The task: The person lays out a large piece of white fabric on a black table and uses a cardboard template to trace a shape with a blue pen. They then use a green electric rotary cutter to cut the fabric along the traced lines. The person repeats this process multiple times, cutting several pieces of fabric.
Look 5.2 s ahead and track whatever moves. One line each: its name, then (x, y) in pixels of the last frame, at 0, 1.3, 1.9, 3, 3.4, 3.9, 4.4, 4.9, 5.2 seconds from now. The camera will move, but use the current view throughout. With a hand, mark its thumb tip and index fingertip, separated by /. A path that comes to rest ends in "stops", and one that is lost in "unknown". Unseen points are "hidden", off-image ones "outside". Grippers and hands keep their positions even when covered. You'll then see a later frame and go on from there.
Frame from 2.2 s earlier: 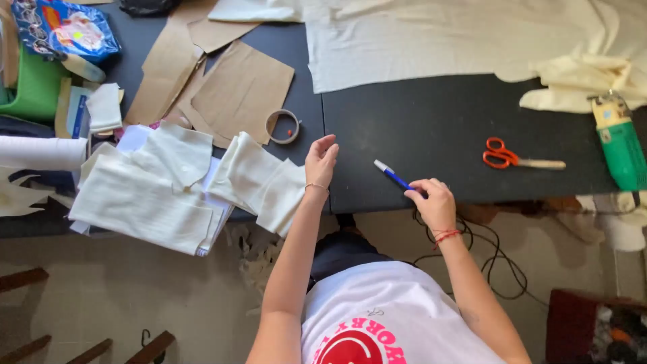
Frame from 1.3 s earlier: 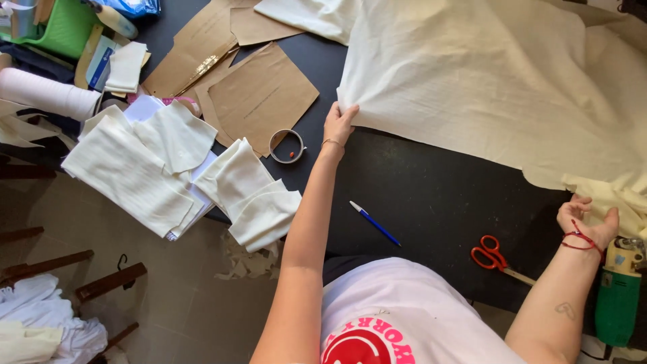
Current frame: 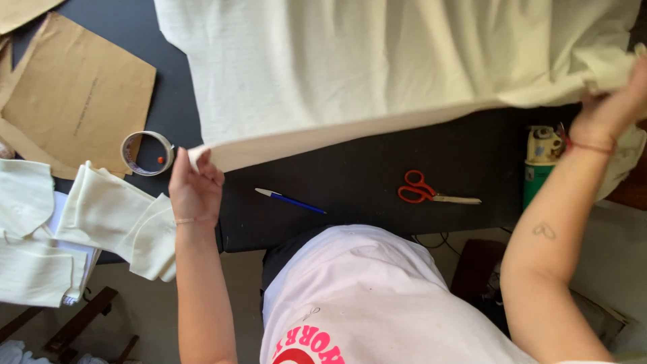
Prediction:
large white fabric sheet: (394, 61) (353, 68) (343, 100) (363, 51) (367, 40) stops
blue pen with white cap: (290, 200) (290, 200) (290, 200) (290, 200) (279, 208) (262, 176) (280, 168) stops
stack of cardboard patterns: (20, 14) (20, 14) (20, 14) (20, 14) (20, 14) (20, 14) outside outside outside
left hand: (183, 149)/(195, 152) (214, 68)/(189, 42) (223, 197)/(220, 190) (280, 114)/(256, 87) (42, 40)/(21, 47) (37, 41)/(34, 23) outside outside outside
right hand: (637, 61)/(623, 50) (458, 32)/(476, 20) (522, 136)/(524, 127) (328, 125)/(336, 97) (293, 211)/(294, 202) (266, 182)/(262, 179) (283, 174)/(280, 170) stops

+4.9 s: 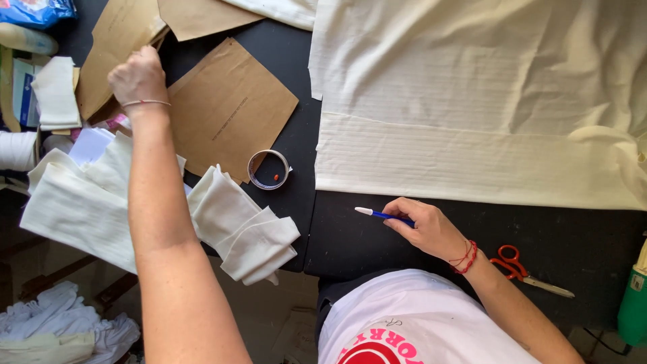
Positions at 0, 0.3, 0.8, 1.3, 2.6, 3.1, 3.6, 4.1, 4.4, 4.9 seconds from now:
blue pen with white cap: (384, 215) (389, 219) (512, 197) (632, 205) outside (344, 155) (326, 143) (357, 136) (372, 146) (414, 128)
long cardboard template: (116, 109) outside (380, 159) (473, 175) (449, 167) stops
stack of cardboard patterns: (119, 45) (59, 32) (174, 65) stops
left hand: (136, 60)/(149, 66) outside (351, 158)/(368, 158) (432, 200)/(442, 201) (430, 194)/(437, 181) (382, 196)/(372, 181) (384, 205)/(369, 179) (384, 206)/(367, 172) (385, 200)/(369, 169) (384, 195)/(370, 171)
right hand: (388, 222)/(387, 218) (394, 227)/(390, 222) (492, 201)/(484, 196) (602, 194)/(609, 198) (627, 188)/(625, 187) (332, 173)/(331, 170) (316, 157)/(315, 158) (337, 144)/(335, 140) (355, 147)/(353, 143) (395, 131)/(395, 130)

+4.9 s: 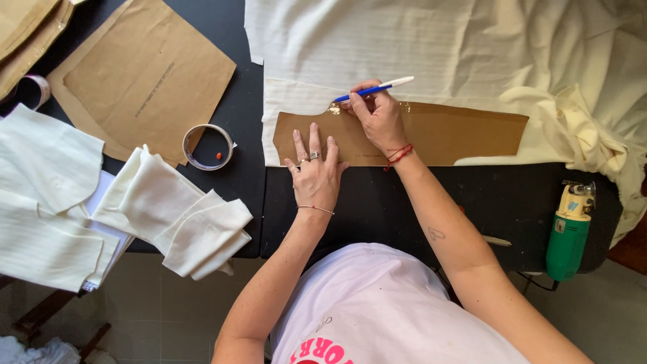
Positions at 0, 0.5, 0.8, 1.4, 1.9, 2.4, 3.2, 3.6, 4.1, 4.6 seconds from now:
blue pen with white cap: (372, 90) (510, 114) (563, 127) (540, 177) (508, 181) (534, 205) (529, 340) outside outside (398, 200)
long cardboard template: (404, 134) (404, 134) (404, 134) (404, 134) (404, 134) (404, 134) (611, 357) outside outside hidden
left hand: (346, 165)/(330, 140) (356, 153)/(344, 138) (454, 151)/(459, 147) (493, 141)/(510, 139) (472, 146)/(517, 144) (452, 164)/(486, 128) outside outside outside (401, 221)/(397, 221)
right hand: (353, 94)/(353, 93) (498, 109)/(498, 106) (558, 120)/(557, 118) (551, 160)/(555, 158) (525, 171)/(532, 171) (538, 201)/(536, 205) (536, 334)/(519, 339) outside outside (564, 257)/(613, 257)

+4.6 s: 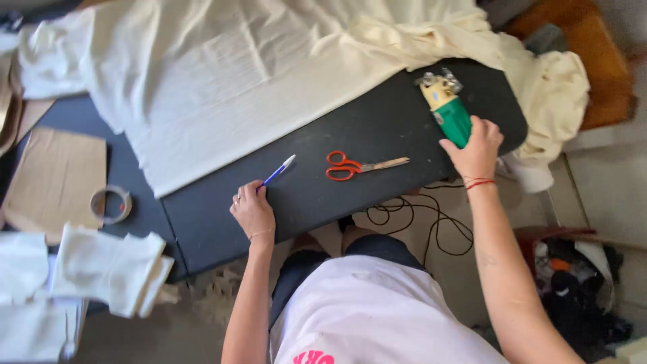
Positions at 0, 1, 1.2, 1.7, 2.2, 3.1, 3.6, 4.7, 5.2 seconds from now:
blue pen with white cap: (275, 174) (253, 179) stops
green electric rotary cutter: (449, 109) (400, 135) (397, 129) (388, 106) (375, 75) (367, 38) (329, 50) (247, 80) (210, 97)
left hand: (265, 186)/(264, 187) (348, 115)/(344, 95) (346, 113)/(344, 95) (345, 110)/(343, 95) (343, 111)/(343, 98) (338, 114)/(343, 101) (339, 117)/(346, 101) (192, 170)/(197, 154) (190, 173)/(196, 159)
right hand: (446, 144)/(474, 117) (362, 125)/(391, 118) (357, 115)/(385, 109) (345, 93)/(375, 86) (322, 64)/(356, 51) (358, 49)/(351, 34) (318, 62)/(311, 44) (230, 97)/(226, 81) (193, 116)/(188, 98)

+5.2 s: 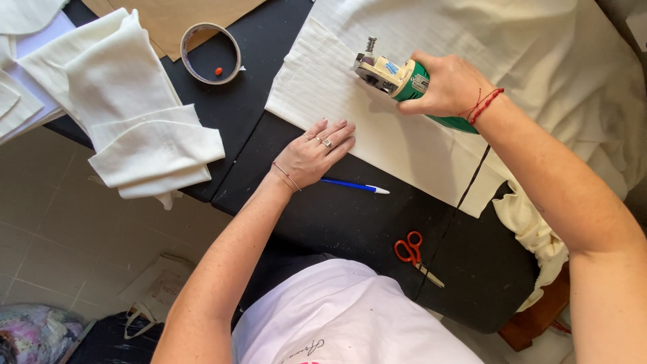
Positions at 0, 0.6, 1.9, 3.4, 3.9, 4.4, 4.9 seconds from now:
green electric rotary cutter: (412, 83) (410, 62) (340, 57) (529, 225) (502, 210) (480, 197) (491, 247)
small white fabric scrap: hidden hidden hidden hidden hidden (482, 221) (385, 290)
left hand: (336, 147)/(353, 140) (335, 144)/(350, 138) (335, 147)/(350, 140) (465, 238)/(481, 227) (469, 234)/(478, 223) (472, 233)/(480, 221) (378, 297)/(384, 295)
right hand: (405, 108)/(418, 81) (416, 89)/(413, 54) (332, 80)/(353, 55) (516, 248)/(523, 217) (492, 233)/(501, 202) (483, 221)/(478, 187) (467, 255)/(476, 228)

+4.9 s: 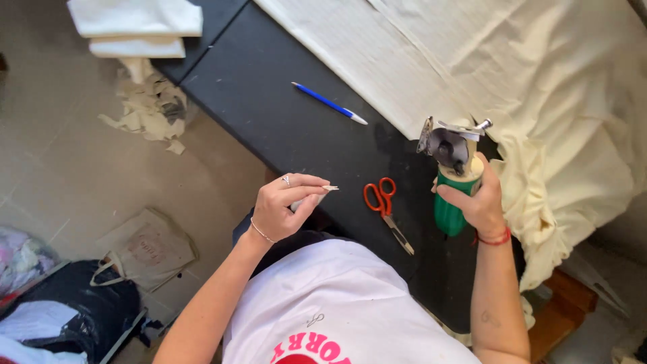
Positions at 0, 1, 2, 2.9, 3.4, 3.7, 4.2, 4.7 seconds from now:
green electric rotary cutter: (456, 180) (262, 93) (241, 27) outside outside (290, 71) (357, 148) (415, 221)
long cut white fabric piece: (369, 61) (369, 61) (369, 61) (369, 61) (369, 61) (369, 61) (369, 61) (381, 76)
small white fabric strip: hidden hidden hidden outside outside (65, 22) hidden hidden
left hand: (318, 192)/(326, 196) (156, 54)/(162, 65) outside outside outside (35, 33)/(44, 46) (106, 104)/(100, 115) (426, 81)/(425, 78)
right hand: (429, 186)/(444, 161) (236, 73)/(278, 87) outside/(256, 32) outside/(250, 12) outside (282, 54)/(307, 63) (357, 137)/(375, 136) (400, 213)/(428, 215)

